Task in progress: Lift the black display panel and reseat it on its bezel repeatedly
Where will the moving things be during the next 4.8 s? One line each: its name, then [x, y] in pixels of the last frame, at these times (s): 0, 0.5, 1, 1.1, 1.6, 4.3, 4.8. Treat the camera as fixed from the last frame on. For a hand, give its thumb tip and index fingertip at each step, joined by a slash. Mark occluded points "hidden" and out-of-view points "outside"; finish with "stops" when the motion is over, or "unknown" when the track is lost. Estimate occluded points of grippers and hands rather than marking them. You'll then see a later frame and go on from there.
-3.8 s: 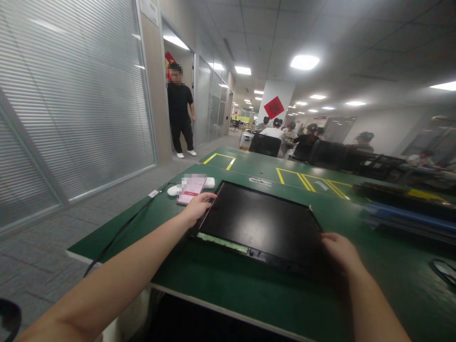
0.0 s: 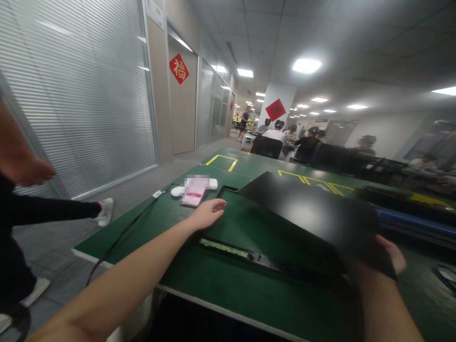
black display panel: [313, 213] [330, 218] [348, 224] [348, 225] [347, 227] [269, 213] [262, 214]
left hand: [223, 213]/[228, 205] [209, 216]/[226, 209] [212, 215]/[227, 210] [212, 215]/[227, 211] [212, 219]/[227, 215] [217, 198]/[221, 188] [220, 202]/[221, 194]

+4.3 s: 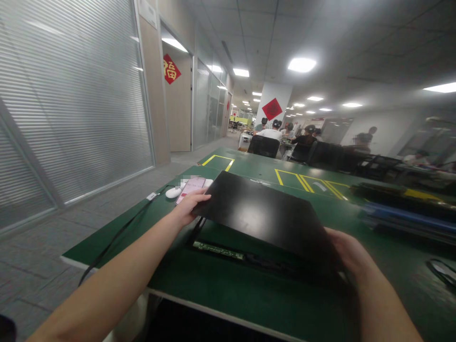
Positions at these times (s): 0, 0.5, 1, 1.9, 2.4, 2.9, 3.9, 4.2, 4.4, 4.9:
black display panel: [265, 213] [258, 213] [259, 219] [260, 218] [260, 219] [261, 220] [260, 222] stops
left hand: [211, 199]/[217, 189] [215, 203]/[216, 195] [218, 209]/[218, 200] [220, 210]/[219, 202] [221, 212]/[219, 204] [220, 211]/[219, 205] [219, 208]/[221, 205] [218, 207]/[220, 204] [217, 207]/[219, 203] [215, 210]/[216, 208]

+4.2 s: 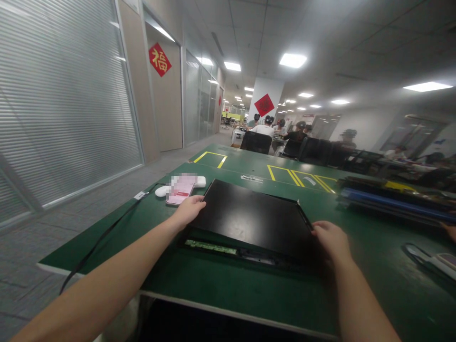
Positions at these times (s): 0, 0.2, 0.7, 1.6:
left hand: [210, 205]/[213, 201] [210, 204]/[212, 200] [207, 207]/[208, 206] [206, 212]/[207, 211]

